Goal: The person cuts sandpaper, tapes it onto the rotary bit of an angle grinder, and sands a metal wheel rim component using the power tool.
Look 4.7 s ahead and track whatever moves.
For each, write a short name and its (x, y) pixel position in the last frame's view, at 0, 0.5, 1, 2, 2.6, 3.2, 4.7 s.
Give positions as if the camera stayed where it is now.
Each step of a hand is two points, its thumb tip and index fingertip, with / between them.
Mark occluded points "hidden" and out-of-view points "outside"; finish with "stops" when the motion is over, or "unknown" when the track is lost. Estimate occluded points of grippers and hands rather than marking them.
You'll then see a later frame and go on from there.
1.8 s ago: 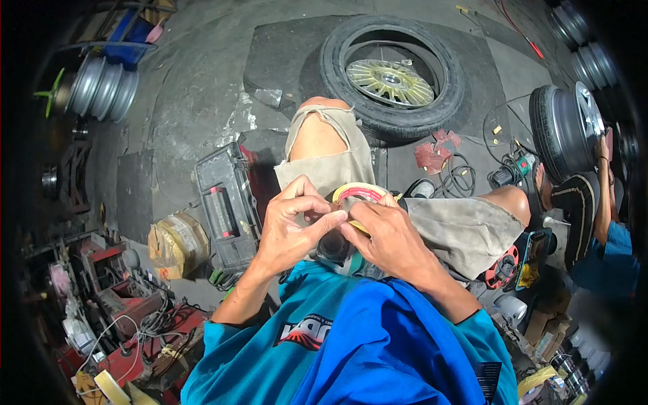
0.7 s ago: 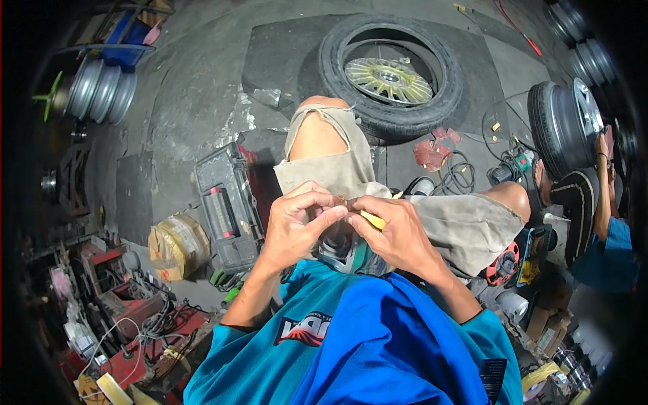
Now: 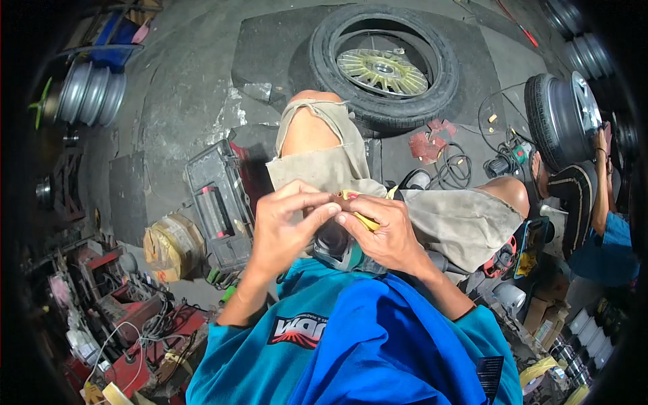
left hand: (335, 212)/(336, 199) (344, 207)/(345, 200) (340, 223)/(346, 221) (340, 212)/(348, 208) (340, 196)/(345, 198) (351, 203)/(341, 195) (338, 199)/(346, 198)
right hand: (338, 219)/(343, 213) (352, 221)/(354, 215) (341, 226)/(338, 219) (335, 228)/(339, 220) (342, 222)/(341, 215) (338, 219)/(348, 214) (343, 221)/(341, 209)

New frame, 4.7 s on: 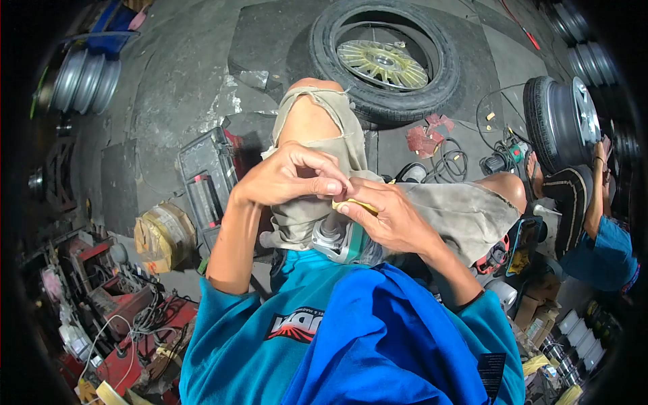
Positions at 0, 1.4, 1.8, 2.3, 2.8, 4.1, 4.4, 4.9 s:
yellow masking tape roll: (359, 205) (364, 192) (369, 194) (367, 194) (365, 193) (366, 189) (362, 197) (368, 197)
right hand: (343, 212)/(341, 200) (337, 208)/(346, 199) (345, 204)/(356, 197) (347, 202)/(349, 195) (338, 209)/(345, 202) (343, 205)/(356, 198) (341, 210)/(341, 202) (341, 205)/(350, 200)

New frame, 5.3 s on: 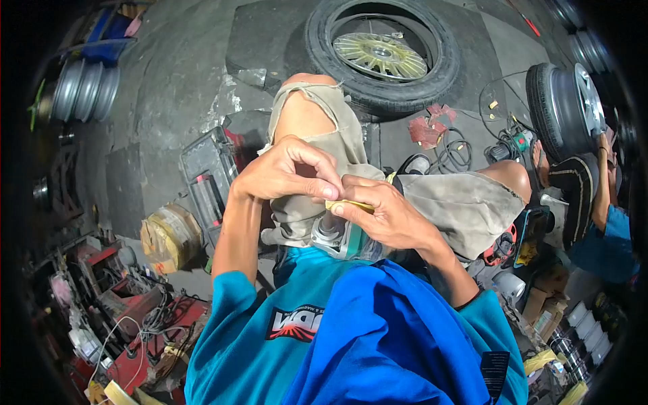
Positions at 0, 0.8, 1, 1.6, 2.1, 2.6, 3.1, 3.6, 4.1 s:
left hand: (335, 195)/(341, 190) (338, 193)/(342, 189) (338, 188)/(337, 180) (339, 192)/(345, 181) (341, 185)/(343, 175) (339, 191)/(337, 179) (337, 191)/(337, 183) stops

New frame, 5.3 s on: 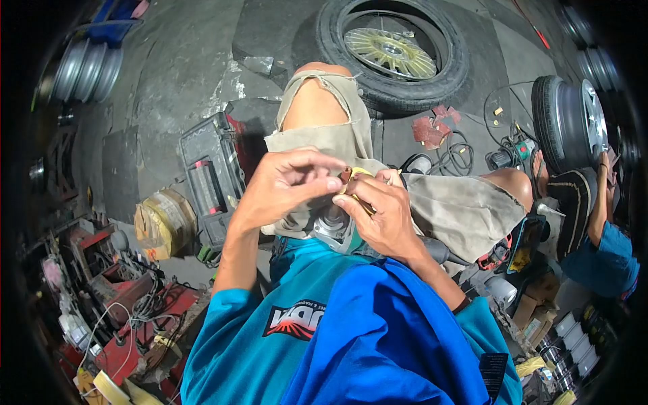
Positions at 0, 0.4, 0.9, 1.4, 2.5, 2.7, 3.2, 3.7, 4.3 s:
yellow masking tape roll: (362, 188) (364, 197) (362, 194) (361, 190) (525, 144) (488, 129) (470, 126) (453, 123) (453, 123)
green angle grinder with sanding bit: (358, 241) (357, 239) (357, 237) (360, 233) (379, 234) (394, 235) (526, 306) hidden (542, 119)
left hand: (336, 185)/(340, 170) (303, 177)/(308, 157) (325, 213)/(328, 182) (341, 203)/(340, 193) (351, 180)/(350, 180) (368, 187)/(371, 182) (613, 268)/(588, 254) unknown
right hand: (336, 203)/(343, 196) (337, 203)/(339, 203) (337, 202)/(346, 200) (359, 200)/(370, 187) (526, 140)/(524, 152) (493, 131)/(499, 135) (513, 291)/(571, 202) unknown

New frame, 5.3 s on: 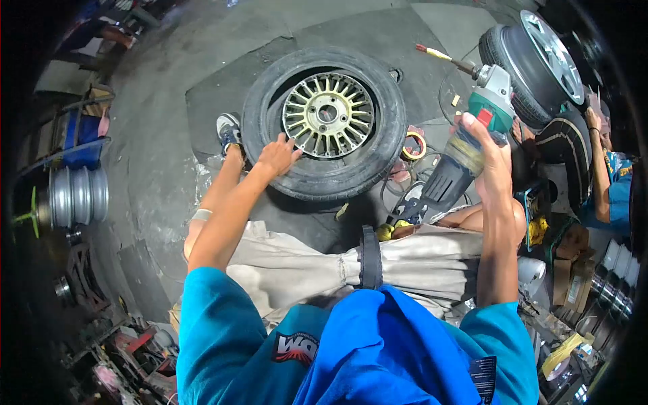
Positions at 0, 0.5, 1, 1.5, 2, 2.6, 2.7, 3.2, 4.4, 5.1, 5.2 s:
green angle grinder with sanding bit: (478, 132) (439, 145) (428, 154) (428, 148) (448, 144) (457, 130) (455, 126) (453, 150) (364, 197) (387, 189) (382, 197)
spoked metal wheel center: (328, 113) (328, 113) (328, 113) (328, 113) (328, 113) (327, 109) (328, 108) (287, 106) (232, 169) (239, 179) (236, 180)
left hand: (302, 150)/(291, 148) (447, 146)/(437, 123) (441, 157)/(432, 136) (429, 131)/(430, 128) (409, 109)/(404, 126) (332, 162)/(344, 117) (333, 160)/(345, 116) (279, 110)/(294, 110) (187, 151)/(182, 140) (215, 142)/(207, 138) (216, 140)/(208, 141)
right hand: (466, 121)/(466, 115) (422, 163)/(434, 113) (407, 169)/(427, 121) (401, 153)/(425, 122) (426, 143)/(438, 128) (442, 130)/(446, 130) (440, 126)/(444, 126) (440, 148)/(441, 148) (344, 201)/(358, 178) (372, 188)/(376, 180) (364, 194)/(368, 186)

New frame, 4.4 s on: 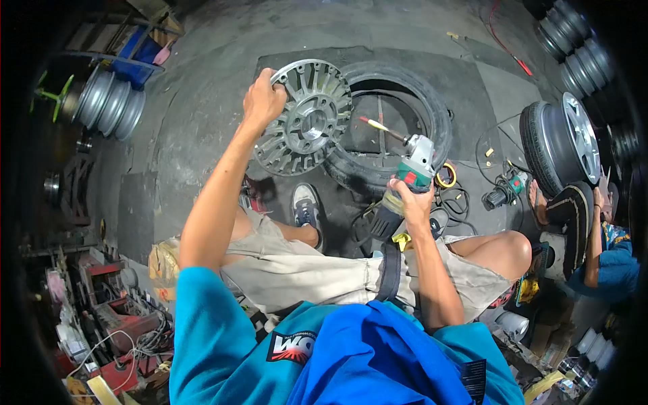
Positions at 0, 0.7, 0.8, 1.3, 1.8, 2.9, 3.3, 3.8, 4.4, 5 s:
green angle grinder with sanding bit: (409, 185) (429, 184) (426, 187) (384, 174) (384, 172) (381, 179) (385, 178) (379, 184) (384, 183) (384, 189)
spoked metal wheel center: (307, 118) (323, 120) (319, 120) (316, 126) (314, 126) (312, 125) stops
left hand: (278, 84)/(275, 75) (323, 81)/(307, 79) (323, 80)/(307, 82) (304, 72)/(306, 91) (302, 72)/(306, 91) (300, 66)/(297, 92) (301, 66)/(302, 89) (306, 63)/(304, 86) (307, 63)/(303, 85) (313, 63)/(306, 80)
right hand: (393, 181)/(408, 170) (419, 178)/(422, 175) (412, 179)/(416, 176) (365, 173)/(380, 159) (365, 172)/(375, 160) (363, 177)/(370, 167) (367, 177)/(377, 166) (362, 183)/(370, 172) (367, 183)/(374, 173) (364, 192)/(380, 171)

